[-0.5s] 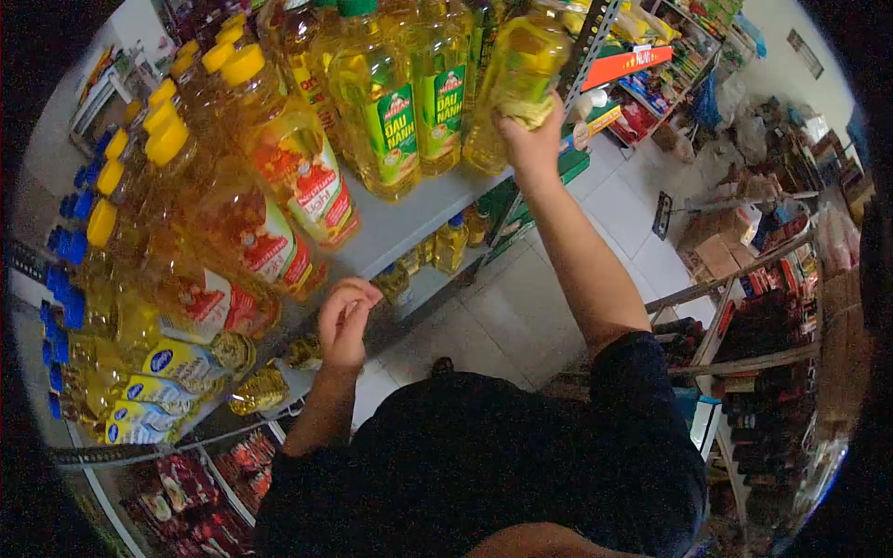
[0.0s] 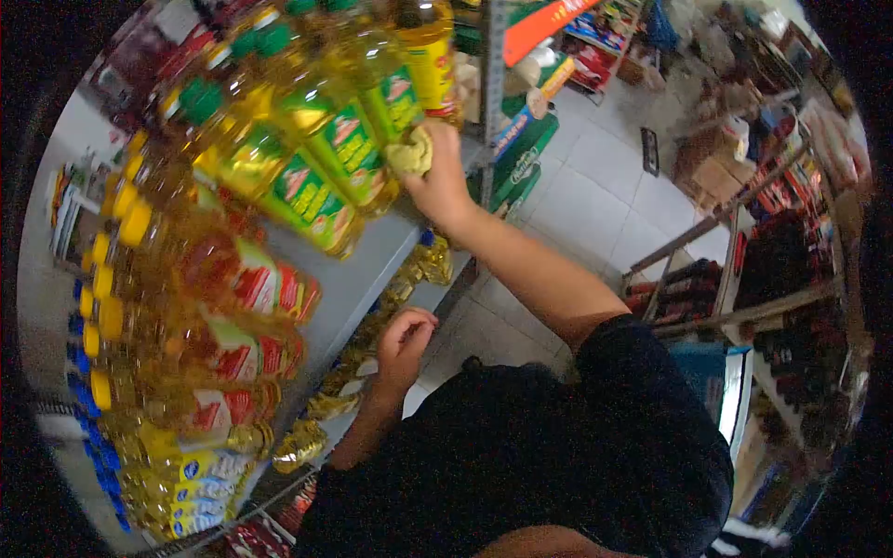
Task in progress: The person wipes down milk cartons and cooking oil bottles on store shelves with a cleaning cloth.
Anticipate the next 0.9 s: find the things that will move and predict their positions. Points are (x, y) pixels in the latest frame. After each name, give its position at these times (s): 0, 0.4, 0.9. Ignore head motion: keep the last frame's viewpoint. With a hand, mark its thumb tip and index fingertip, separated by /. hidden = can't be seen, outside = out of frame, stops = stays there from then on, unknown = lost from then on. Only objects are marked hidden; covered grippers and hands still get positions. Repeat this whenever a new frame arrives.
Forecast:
yellow cleaning cloth: (410, 153) (621, 225) (672, 186)
cooking oil bottle with green label: (386, 86) (362, 116) hidden
left hand: (428, 326)/(430, 325) (530, 250)/(529, 251) (675, 151)/(669, 146)
right hand: (402, 171)/(420, 122) (608, 228)/(619, 210) (674, 174)/(677, 186)

